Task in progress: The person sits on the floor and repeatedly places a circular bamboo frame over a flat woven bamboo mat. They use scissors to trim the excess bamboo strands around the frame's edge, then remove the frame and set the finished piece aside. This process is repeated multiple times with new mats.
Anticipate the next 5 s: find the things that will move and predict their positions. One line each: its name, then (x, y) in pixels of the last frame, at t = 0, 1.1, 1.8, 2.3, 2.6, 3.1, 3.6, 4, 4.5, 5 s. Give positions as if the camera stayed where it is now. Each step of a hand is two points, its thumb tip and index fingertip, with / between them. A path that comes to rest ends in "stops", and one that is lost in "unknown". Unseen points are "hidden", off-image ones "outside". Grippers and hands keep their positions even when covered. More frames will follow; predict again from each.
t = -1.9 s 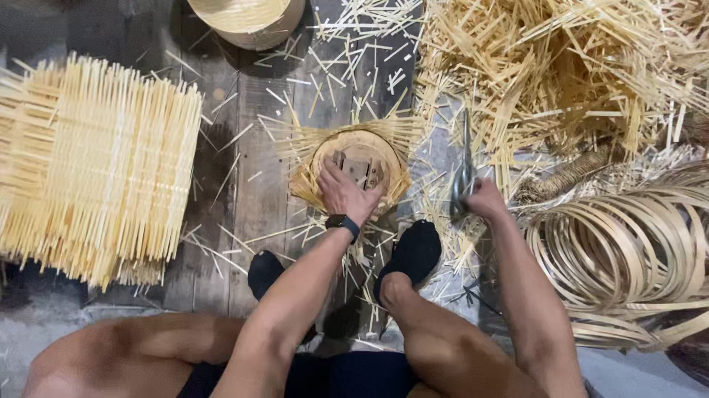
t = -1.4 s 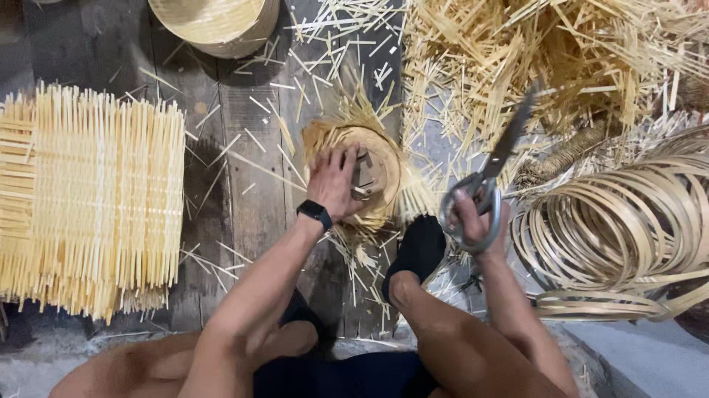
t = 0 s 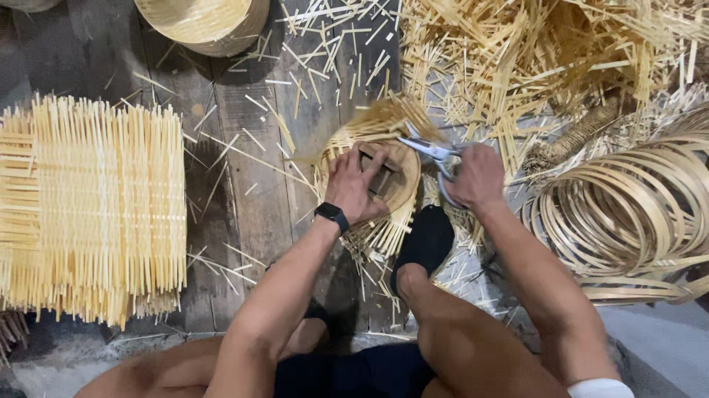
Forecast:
large metal scissors: (439, 155) (437, 153) (428, 151) (426, 148) (433, 153) (416, 146) (423, 150) (410, 150) (581, 125) (467, 175)
round wooden mold with handle: (374, 175) (367, 175) (359, 175) (362, 174) (361, 177) (360, 174) (360, 177) (356, 180) (362, 184) (367, 187)
round woven bamboo tray: (371, 175) (363, 173) (356, 172) (360, 172) (359, 174) (359, 174) (360, 177) (356, 180) (362, 184) (367, 185)
bunch of bamboo trimmings: (482, 88) (482, 88) (482, 88) (482, 88) (482, 88) (482, 88) (482, 88) (482, 88) (482, 88) (507, 82)
left hand: (383, 208)/(388, 146) (385, 200)/(376, 149) (386, 185)/(338, 141) (379, 201)/(354, 136) (366, 210)/(368, 140) (391, 183)/(361, 150) (378, 208)/(382, 163) (366, 217)/(384, 179) (361, 176)/(353, 149) (365, 155)/(347, 143)
right hand: (445, 171)/(466, 154) (449, 160)/(465, 150) (447, 155)/(457, 149) (452, 157)/(459, 147) (452, 163)/(458, 153) (439, 152)/(444, 142) (441, 162)/(444, 147) (434, 145)/(437, 144) (569, 136)/(601, 138) (477, 183)/(481, 180)

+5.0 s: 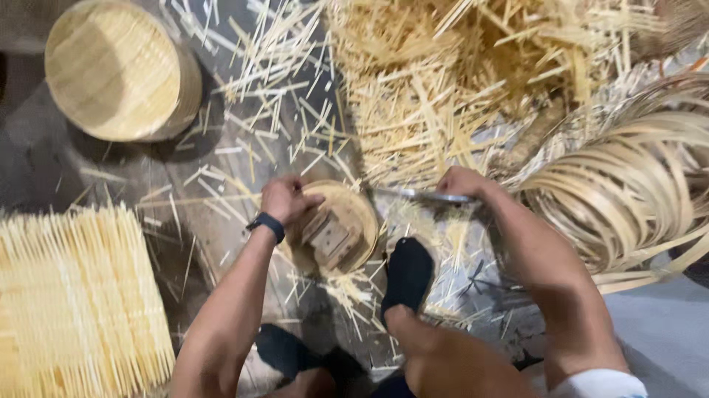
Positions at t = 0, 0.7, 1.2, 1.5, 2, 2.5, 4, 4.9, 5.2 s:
large metal scissors: (427, 196) outside (522, 99) (448, 166) stops
round wooden mold with handle: (330, 229) (319, 239) (321, 232) (331, 219) (336, 213) (336, 213) (330, 194) (401, 200) (404, 197)
round woven bamboo tray: (330, 227) (314, 222) (315, 225) (328, 219) (333, 222) (331, 222) (288, 221) (269, 185) (116, 92)
bunch of bamboo trimmings: (421, 127) outside outside hidden hidden hidden hidden hidden hidden
left hand: (322, 199)/(303, 190) (304, 209)/(289, 202) (310, 200)/(292, 192) (323, 181)/(321, 172) (332, 170)/(329, 166) (293, 205)/(290, 203) (298, 210)/(294, 188) (321, 220)/(326, 196) (199, 138)/(206, 115)
right hand: (438, 200)/(443, 195) outside (510, 94)/(515, 91) (438, 195)/(455, 177) (374, 195)/(379, 198) (378, 213)/(378, 214) (334, 211)/(350, 182) (418, 205)/(411, 184) (422, 203)/(416, 182)

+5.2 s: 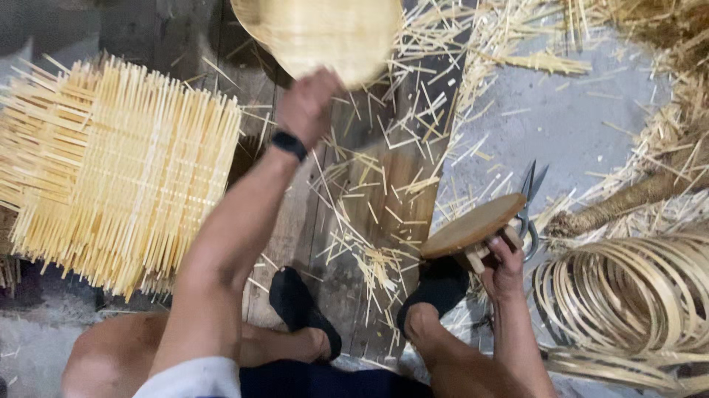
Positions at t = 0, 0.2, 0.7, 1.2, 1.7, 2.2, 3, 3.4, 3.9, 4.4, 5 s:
round wooden mold with handle: (475, 228) (475, 230) (466, 227) (453, 228) (399, 201) (386, 197) hidden hidden hidden hidden hidden
round woven bamboo tray: (330, 28) outside outside outside outside outside outside outside outside outside (303, 2)
square woven bamboo mat: (127, 175) (127, 175) (127, 175) (127, 175) (127, 175) (130, 171) (392, 189) (404, 192) stops
left hand: (319, 97)/(337, 81) (289, 46)/(305, 36) (291, 54)/(304, 43) (288, 54)/(301, 45) (361, 169)/(363, 170) (232, 170)/(206, 142) (377, 256)/(403, 244) (266, 61)/(254, 50) (259, 15)/(254, 20) (265, 21)/(254, 12) (263, 25)/(255, 22)
right hand: (493, 239)/(491, 219) (494, 242)/(492, 224) (487, 237)/(483, 219) (474, 237)/(471, 218) (445, 204)/(426, 184) (434, 205)/(424, 203) (456, 208)/(451, 200) (517, 167)/(539, 149) outside outside outside

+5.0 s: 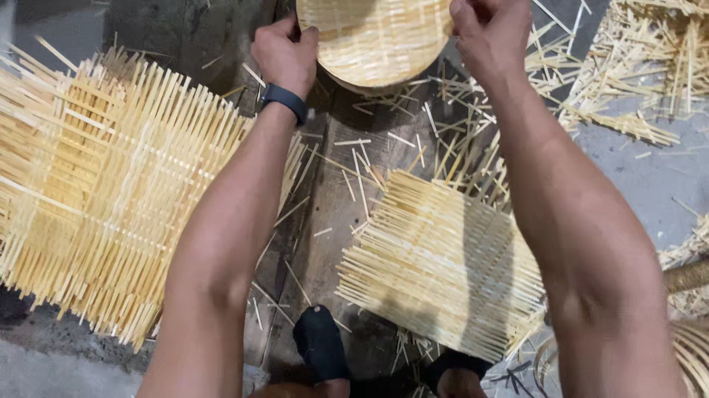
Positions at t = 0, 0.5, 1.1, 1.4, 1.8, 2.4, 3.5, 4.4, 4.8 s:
round woven bamboo tray: (376, 20) (354, 56) (365, 19) (374, 14) (376, 30) stops
square woven bamboo mat: (445, 260) (445, 260) (445, 260) (445, 260) (451, 265) (512, 275) (446, 260) (445, 249) (443, 248)
left hand: (313, 29)/(302, 20) (357, 165)/(328, 122) (378, 90)/(382, 66) (375, 81)/(381, 75) (387, 211)/(359, 166) (397, 243)/(394, 218) (410, 308)/(442, 276) (408, 304)/(436, 269) (406, 302)/(435, 266)
right hand: outside/(462, 3) (551, 320)/(598, 290) (533, 333)/(528, 325) (534, 327)/(526, 320) (497, 293)/(500, 278) (562, 310)/(580, 297) (491, 284)/(501, 272) outside outside

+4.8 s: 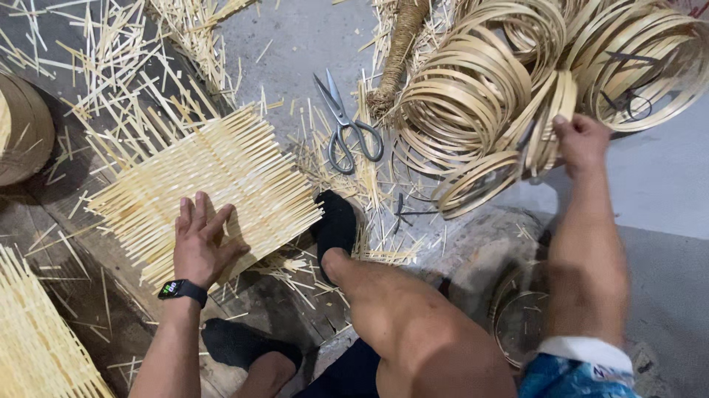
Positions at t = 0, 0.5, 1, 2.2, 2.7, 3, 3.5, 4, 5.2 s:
square woven bamboo mat: (205, 193) (203, 192) (186, 209) (186, 209) (186, 209) (186, 209) (186, 209) (186, 209) (175, 182)
thin bamboo hoop: (561, 111) (518, 56) (286, 94) (129, 196) (199, 193) (204, 195) (210, 203) (210, 203) (194, 180)
left hand: (247, 249)/(230, 207) (248, 247)/(230, 205) (177, 162)/(210, 135) (42, 243)/(62, 244) (144, 232)/(142, 229) (164, 232)/(154, 229) (169, 234)/(158, 231) (173, 236)/(162, 231) (141, 152)/(146, 151)
right hand: (556, 121)/(558, 121) (511, 94)/(513, 91) (416, 103)/(408, 129) (199, 149)/(184, 148) (249, 157)/(237, 142) (249, 167)/(243, 153) (252, 171)/(249, 162) (250, 171)/(247, 162) (211, 249)/(183, 225)

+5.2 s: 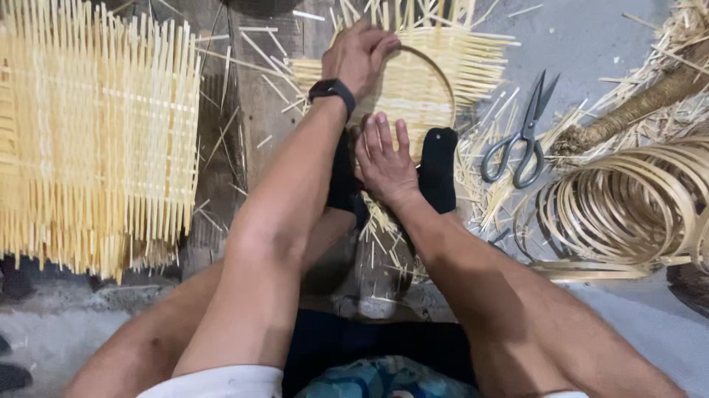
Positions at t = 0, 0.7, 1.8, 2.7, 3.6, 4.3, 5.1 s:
large metal scissors: (526, 135) (526, 135) (521, 151) (445, 164) (467, 140) (459, 143) (463, 132)
round wooden mold with handle: hidden hidden (398, 134) (392, 135) (400, 144) (403, 156) (408, 151)
square woven bamboo mat: (404, 99) (402, 108) (434, 146) (411, 132) (425, 141) (431, 151) (437, 143)
thin bamboo hoop: (401, 105) (390, 122) (398, 134) (389, 134) (399, 144) (402, 156) (407, 150)
left hand: (389, 48)/(385, 49) (389, 46)/(379, 58) (425, 166)/(383, 101) (404, 160)/(381, 107) (427, 161)/(399, 109) (422, 177)/(409, 119) (419, 175)/(390, 118)
right hand: (357, 171)/(359, 136) (422, 52)/(418, 70) (502, 184)/(511, 173) (436, 166)/(439, 186) (473, 155)/(492, 149) (474, 145)/(486, 135) (466, 146)/(495, 135)

